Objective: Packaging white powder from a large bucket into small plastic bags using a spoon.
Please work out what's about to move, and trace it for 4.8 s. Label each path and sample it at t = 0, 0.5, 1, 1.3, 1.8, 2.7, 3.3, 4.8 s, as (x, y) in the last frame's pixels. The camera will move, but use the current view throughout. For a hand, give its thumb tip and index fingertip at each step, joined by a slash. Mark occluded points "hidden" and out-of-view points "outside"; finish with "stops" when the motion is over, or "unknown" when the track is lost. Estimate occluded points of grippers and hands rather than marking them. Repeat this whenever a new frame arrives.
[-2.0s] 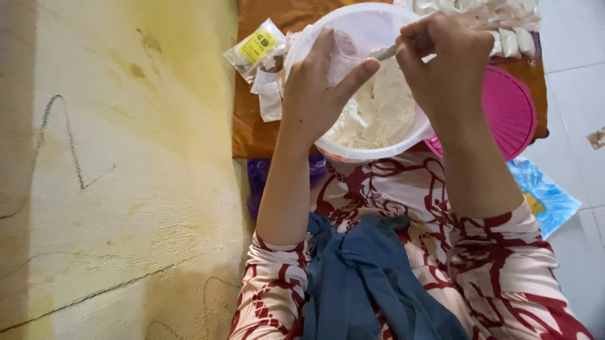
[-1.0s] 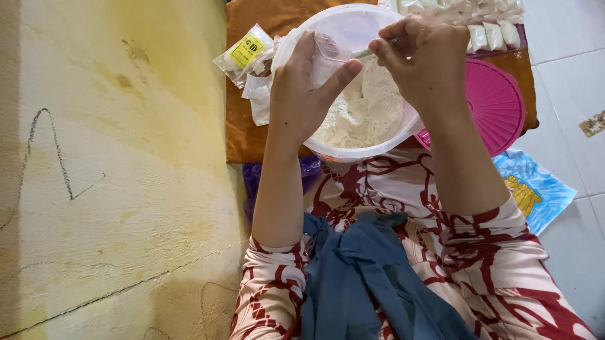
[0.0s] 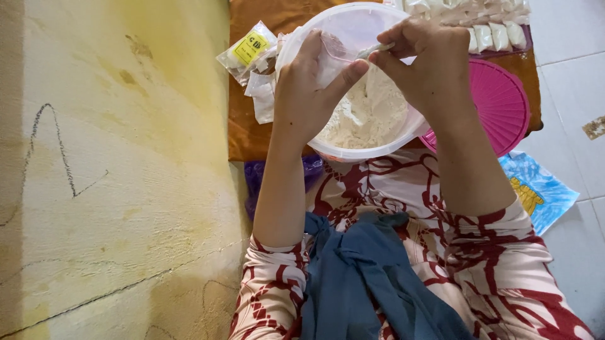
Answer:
long metal spoon: (371, 51) (375, 48) (382, 57) (382, 54) (387, 46) (441, 11) (426, 55) (365, 78)
left hand: (367, 67)/(337, 55) (362, 68)/(334, 51) (363, 69)/(334, 53) (363, 69)/(334, 47) (363, 70)/(337, 49) (369, 74)/(328, 40) (371, 76)/(343, 56) (361, 67)/(330, 65)
right hand: (375, 57)/(381, 37) (390, 46)/(403, 31) (404, 51)/(417, 36) (406, 47)/(417, 32) (414, 39)/(427, 26) (564, 18)/(551, 22) (503, 83)/(498, 79) (366, 91)/(361, 75)

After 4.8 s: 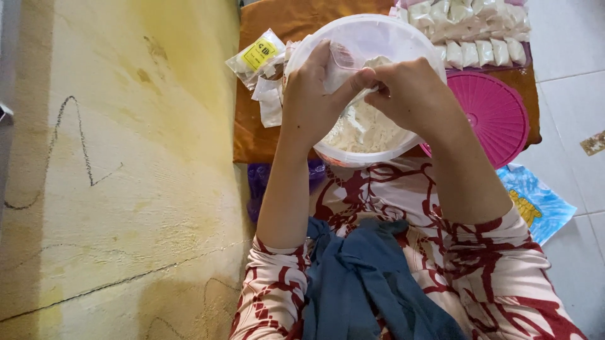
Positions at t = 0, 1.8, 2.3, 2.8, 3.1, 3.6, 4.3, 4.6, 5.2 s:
long metal spoon: (374, 87) (449, 36) (432, 46) (460, 31) (384, 76) (373, 77) (378, 68) (378, 74) (372, 83)
right hand: (375, 100)/(370, 84) (546, 17)/(528, 26) (514, 28)/(515, 43) (532, 48)/(540, 36) (413, 61)/(415, 46) (381, 71)/(382, 63) (391, 68)/(388, 52) (389, 72)/(386, 59) (379, 84)/(377, 75)

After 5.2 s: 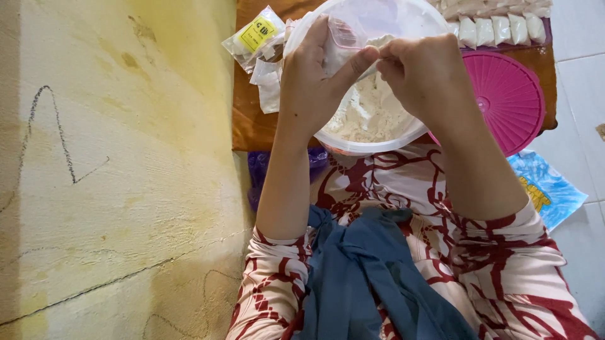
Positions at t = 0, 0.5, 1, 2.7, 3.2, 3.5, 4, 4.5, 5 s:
long metal spoon: (376, 62) (383, 55) (376, 57) hidden (449, 12) (451, 33) (436, 31) (440, 34) (423, 32)
small clear plastic zip bag: (340, 45) (339, 45) (339, 45) (341, 49) (356, 56) (351, 52) (348, 47) stops
left hand: (377, 56)/(349, 47) (377, 54)/(347, 50) (375, 57)/(347, 48) (377, 59)/(346, 48) (392, 68)/(356, 53) (387, 66)/(353, 53) (382, 55)/(354, 41) stops
right hand: (384, 64)/(382, 53) (391, 49)/(391, 35) (386, 52)/(383, 39) unknown

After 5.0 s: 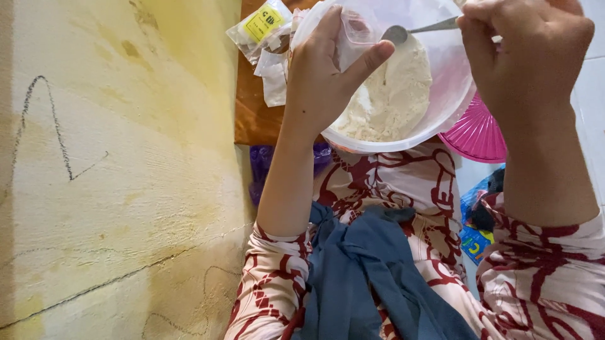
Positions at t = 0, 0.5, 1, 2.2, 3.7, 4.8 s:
long metal spoon: (433, 26) (411, 36) (428, 25) (428, 38) (395, 36) (383, 59)
right hand: (460, 6)/(471, 15) (433, 16)/(436, 17) outside (488, 33)/(503, 60) (410, 21)/(412, 15) (399, 44)/(398, 35)

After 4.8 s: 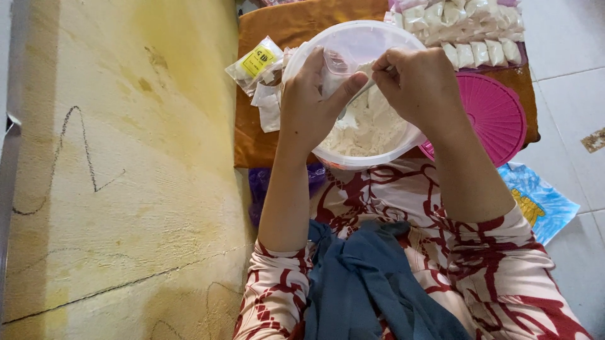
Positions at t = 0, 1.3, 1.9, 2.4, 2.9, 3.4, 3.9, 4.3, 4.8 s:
long metal spoon: (367, 87) (405, 45) (440, 39) (451, 35) (365, 80) (371, 82) (363, 102) (358, 102) (398, 53)
left hand: (365, 78)/(339, 74) (361, 76)/(335, 72) (373, 88)/(332, 55) (371, 82)/(341, 74) (358, 73)/(339, 65) (364, 81)/(340, 67) (365, 83)/(339, 73) (363, 83)/(338, 72) (358, 75)/(337, 65)
right hand: (380, 74)/(378, 66) (460, 29)/(453, 17) (533, 27)/(530, 25) (531, 62)/(529, 53) (379, 70)/(380, 68) (381, 75)/(377, 67) (379, 87)/(380, 85) (376, 80)/(375, 77) (447, 38)/(440, 28)

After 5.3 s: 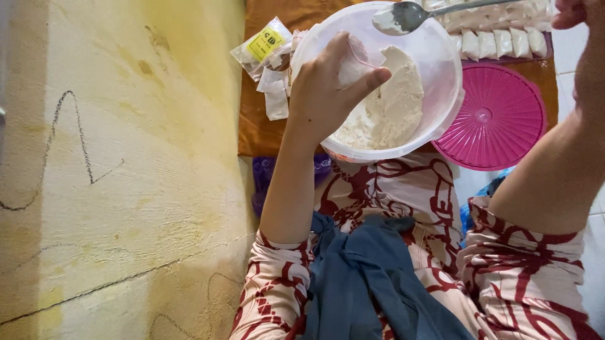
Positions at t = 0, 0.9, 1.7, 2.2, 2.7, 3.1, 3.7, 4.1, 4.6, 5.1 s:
long metal spoon: (413, 44) (412, 65) (448, 28) (387, 58) (383, 62) (376, 80) (382, 54) (422, 34) (477, 13) (458, 33)
left hand: (389, 77)/(344, 37) (389, 77)/(351, 44) (382, 66)/(354, 45) (383, 66)/(353, 51) (384, 69)/(356, 51) (385, 71)/(355, 54) (384, 71)/(354, 49) (384, 69)/(353, 51) (390, 80)/(346, 39) (391, 82)/(356, 55)

